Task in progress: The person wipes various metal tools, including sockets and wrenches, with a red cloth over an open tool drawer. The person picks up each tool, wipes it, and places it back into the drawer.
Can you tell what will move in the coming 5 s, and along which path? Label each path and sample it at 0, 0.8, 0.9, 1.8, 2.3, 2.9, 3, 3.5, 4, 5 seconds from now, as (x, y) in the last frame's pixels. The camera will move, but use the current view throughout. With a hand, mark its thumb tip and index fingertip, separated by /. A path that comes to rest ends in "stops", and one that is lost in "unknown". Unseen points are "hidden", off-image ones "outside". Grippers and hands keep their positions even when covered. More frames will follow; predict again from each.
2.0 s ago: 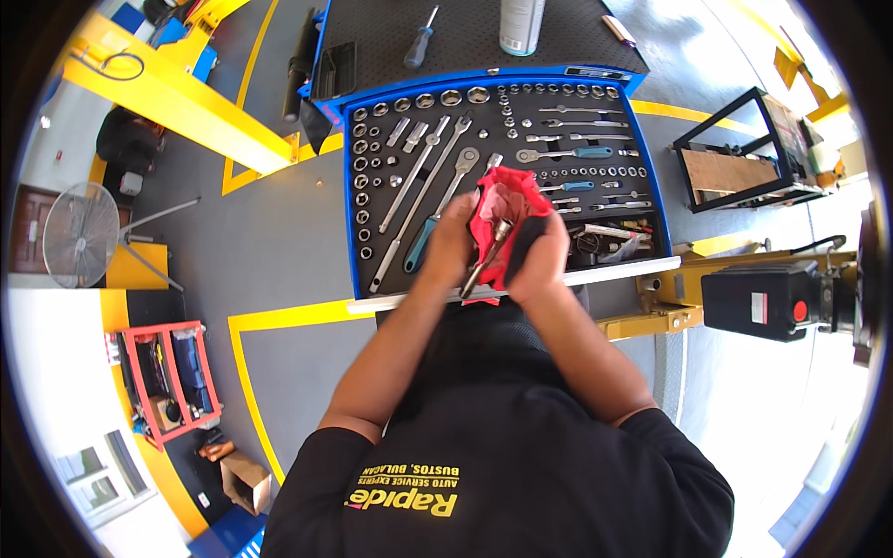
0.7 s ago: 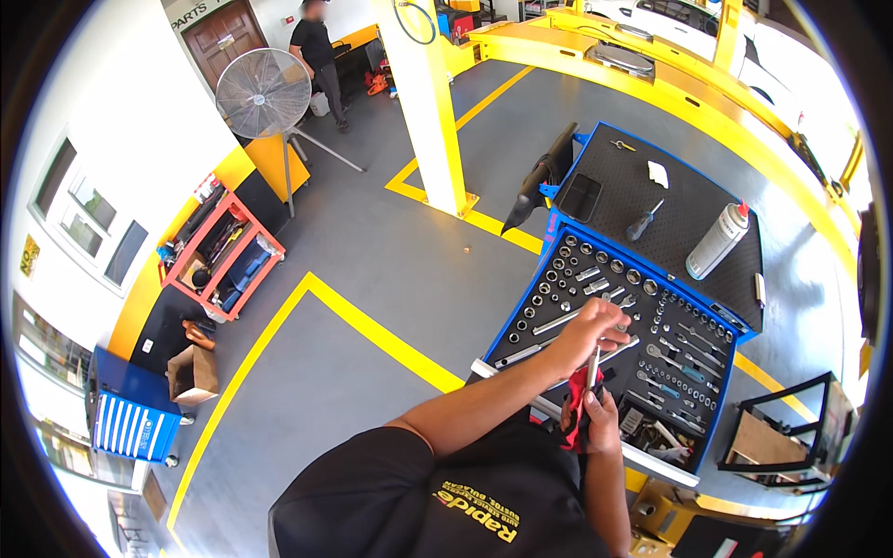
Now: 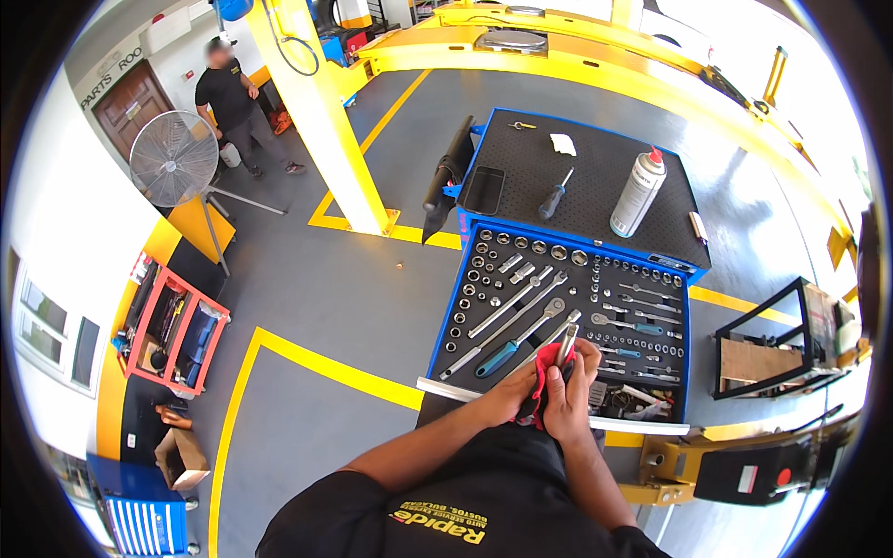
red and black cloth: (543, 379) (547, 398) (547, 401) (540, 381) (555, 360) (544, 383) (535, 379) (511, 368) (517, 372) (518, 360)
short chrome extension bar: (567, 347) (558, 351) (554, 353) (539, 390) (554, 337) (542, 395) (532, 356) (513, 367) (516, 371) (524, 377)
left hand: (542, 371)/(560, 350) (554, 381)/(569, 370) (554, 379)/(569, 370) (541, 349)/(557, 349) (558, 349)/(564, 354) (530, 341)/(553, 363) (522, 337)/(547, 361) (494, 321)/(522, 338) (493, 326)/(525, 354) (498, 327)/(522, 333)
right hand: (551, 367)/(555, 353) (573, 368)/(567, 338) (571, 368)/(564, 339) (559, 385)/(530, 376) (536, 388)/(539, 368) (559, 387)/(530, 376) (549, 389)/(528, 380) (516, 407)/(530, 390) (513, 410)/(526, 383) (520, 408)/(524, 378)

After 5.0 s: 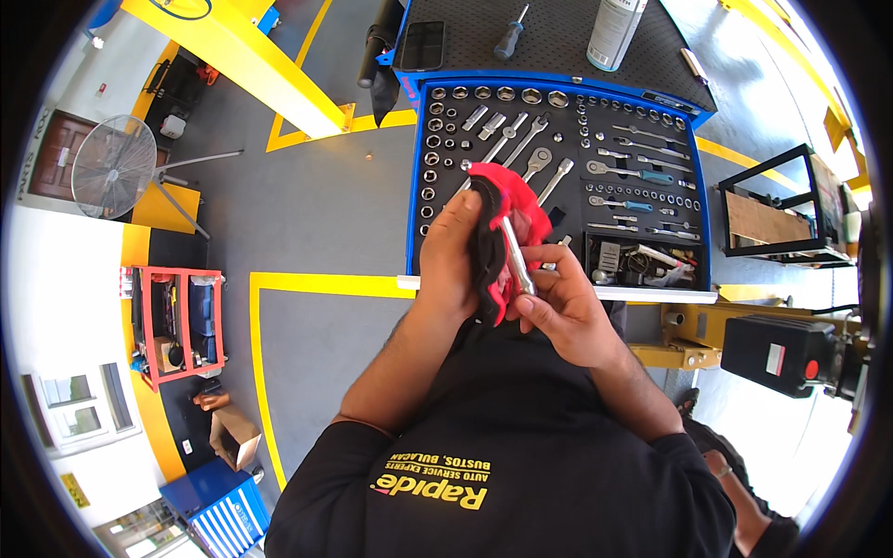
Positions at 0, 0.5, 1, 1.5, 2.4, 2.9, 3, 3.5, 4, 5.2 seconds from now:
red and black cloth: (502, 234) (480, 269) (504, 270) (501, 264) (475, 250) (496, 238) (499, 235) (527, 243) (519, 238) (519, 226)
short chrome extension bar: (515, 257) (536, 276) (556, 269) (550, 258) (542, 250) (552, 249) (550, 249) (561, 257) (553, 243) (553, 258)
left hand: (465, 196)/(500, 197) (480, 236)/(481, 230) (498, 231)/(504, 234) (507, 225)/(506, 234) (443, 206)/(471, 201) (457, 207)/(490, 190) (460, 203)/(495, 186) (515, 227)/(522, 215) (506, 204)/(513, 214) (495, 213)/(515, 204)
right hand: (518, 299)/(516, 256) (554, 304)/(544, 273) (576, 288)/(566, 265) (570, 271)/(563, 260) (581, 264)/(562, 255) (593, 252)/(563, 264) (589, 253)/(561, 267) (589, 250)/(565, 257) (583, 251)/(557, 252) (585, 255)/(553, 262)

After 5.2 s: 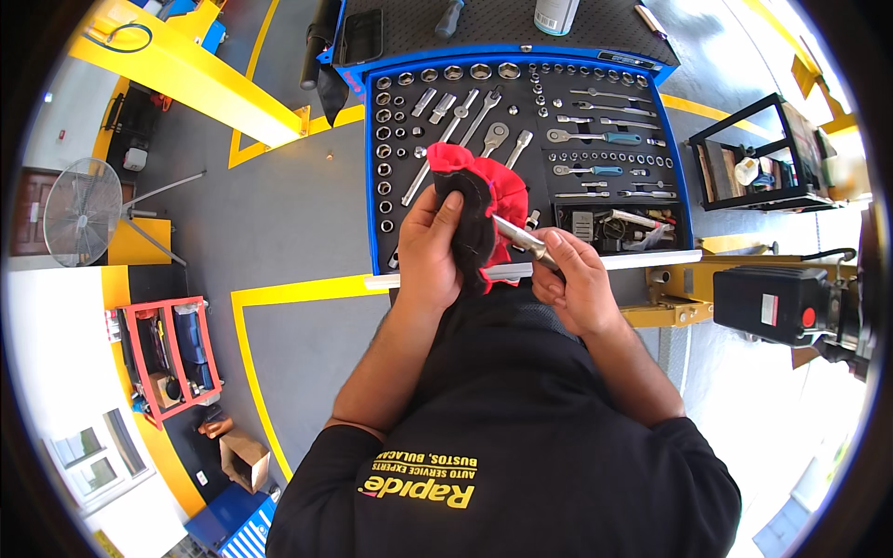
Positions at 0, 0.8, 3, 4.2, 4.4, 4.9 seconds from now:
red and black cloth: (479, 209) (489, 225) (454, 216) (423, 195) stops
short chrome extension bar: (520, 237) (526, 238) hidden (507, 216) (507, 211) (503, 218)
left hand: (451, 199)/(471, 186) (484, 204)/(482, 207) (426, 179)/(457, 189) (411, 184)/(413, 182) (419, 184)/(419, 178) (418, 185)/(416, 178)
right hand: (554, 229)/(521, 242) (551, 229)/(531, 243) (525, 244)/(529, 243) (527, 189)/(517, 181) (522, 190)/(516, 177) (517, 190)/(514, 182)

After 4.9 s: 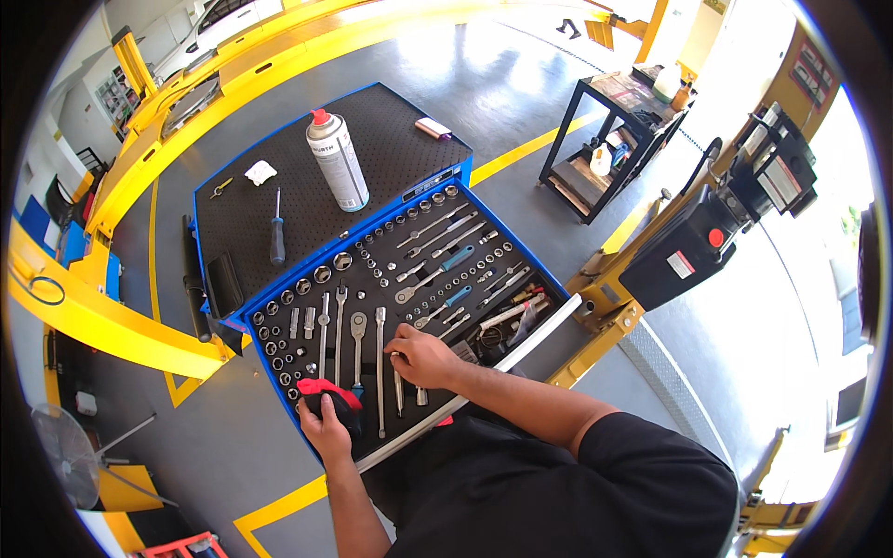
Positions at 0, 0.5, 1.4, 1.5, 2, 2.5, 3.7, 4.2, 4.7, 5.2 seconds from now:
red and black cloth: (332, 402) (329, 401) (336, 398) (335, 398) (336, 397) (335, 397) (334, 397) (335, 397) (318, 398) (370, 379)
chrome universal joint socket: (421, 395) (421, 395) (421, 395) (421, 395) (421, 395) (421, 395) (421, 397) (420, 397) (398, 389) (369, 379)
left hand: (324, 395)/(320, 389) (323, 394)/(317, 389) (328, 392)/(326, 389) (329, 393)/(327, 389) (329, 392)/(327, 390) (327, 390)/(325, 388) (329, 393)/(326, 391) (330, 393)/(326, 389) (291, 405)/(296, 384) (323, 384)/(344, 353)
right hand: (396, 359)/(392, 353) (395, 361)/(389, 352) (417, 336)/(408, 335) (415, 339)/(408, 338) (402, 351)/(410, 342) (416, 332)/(419, 324) (430, 400)/(425, 390) (427, 401)/(424, 392) (432, 376)/(434, 366) (398, 386)/(392, 372)

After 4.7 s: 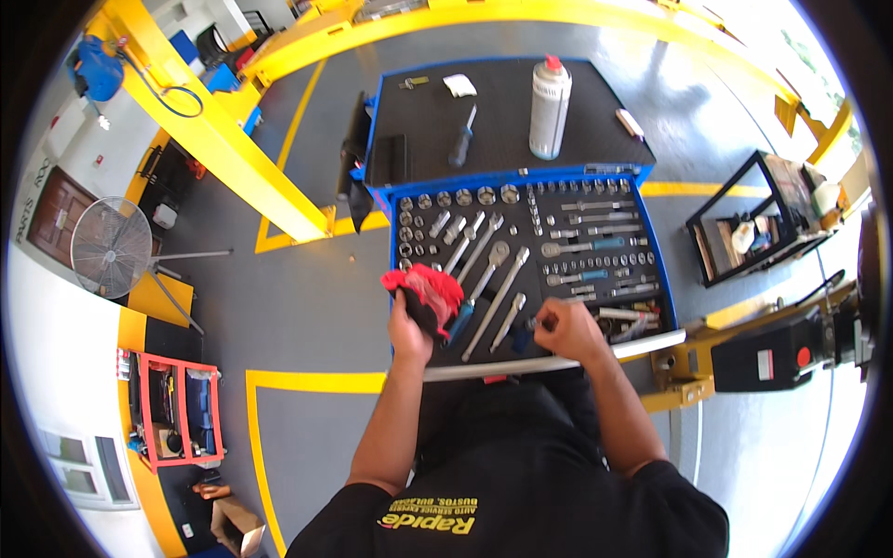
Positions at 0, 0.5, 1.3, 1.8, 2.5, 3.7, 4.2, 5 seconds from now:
red and black cloth: (426, 297) (493, 301) (485, 337) (483, 349) (496, 348) (483, 332) (484, 340) (458, 319)
chrome universal joint socket: (511, 322) (502, 297) hidden hidden hidden hidden hidden hidden
left hand: (397, 291)/(412, 275) (449, 284)/(483, 266) (457, 305)/(490, 310) (476, 323)/(476, 312) (492, 338)/(485, 338) (478, 324)/(483, 317) (480, 336)/(479, 325) (438, 324)/(433, 321)
right hand: (540, 329)/(545, 322) (516, 318)/(519, 303) (519, 312)/(501, 325) (495, 351)/(468, 351) (503, 351)/(497, 344) (482, 367)/(500, 315) (496, 353)/(497, 327) (469, 323)/(469, 294)

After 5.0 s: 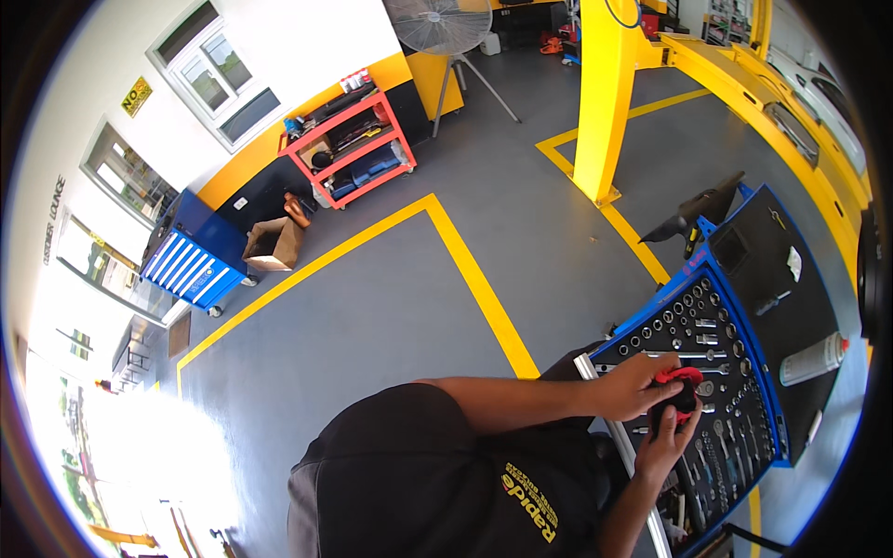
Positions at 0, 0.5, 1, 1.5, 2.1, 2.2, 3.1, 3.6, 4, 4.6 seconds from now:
red and black cloth: (677, 396) (675, 410) (684, 420) (691, 414) (675, 428) (676, 433) (678, 425) (678, 431) (687, 418) (685, 439)
chrome universal joint socket: hidden hidden hidden (699, 409) hidden hidden (682, 423) (681, 420) (680, 418) (676, 427)
left hand: (680, 388)/(675, 380) (680, 403)/(684, 395) (689, 415)/(701, 400) (686, 394)/(706, 377) (695, 398)/(701, 399) (693, 404)/(700, 402) (673, 422)/(694, 402) (673, 438)/(702, 408) (660, 446)/(708, 396) (654, 452)/(707, 409)
right hand: (671, 404)/(688, 389) (671, 424)/(700, 414) (673, 434)/(707, 421) (709, 446)/(705, 418) (703, 451)/(691, 438) (702, 452)/(689, 443) (696, 447)/(697, 432) (691, 438)/(694, 417) (691, 439)/(694, 419) (707, 460)/(702, 425)

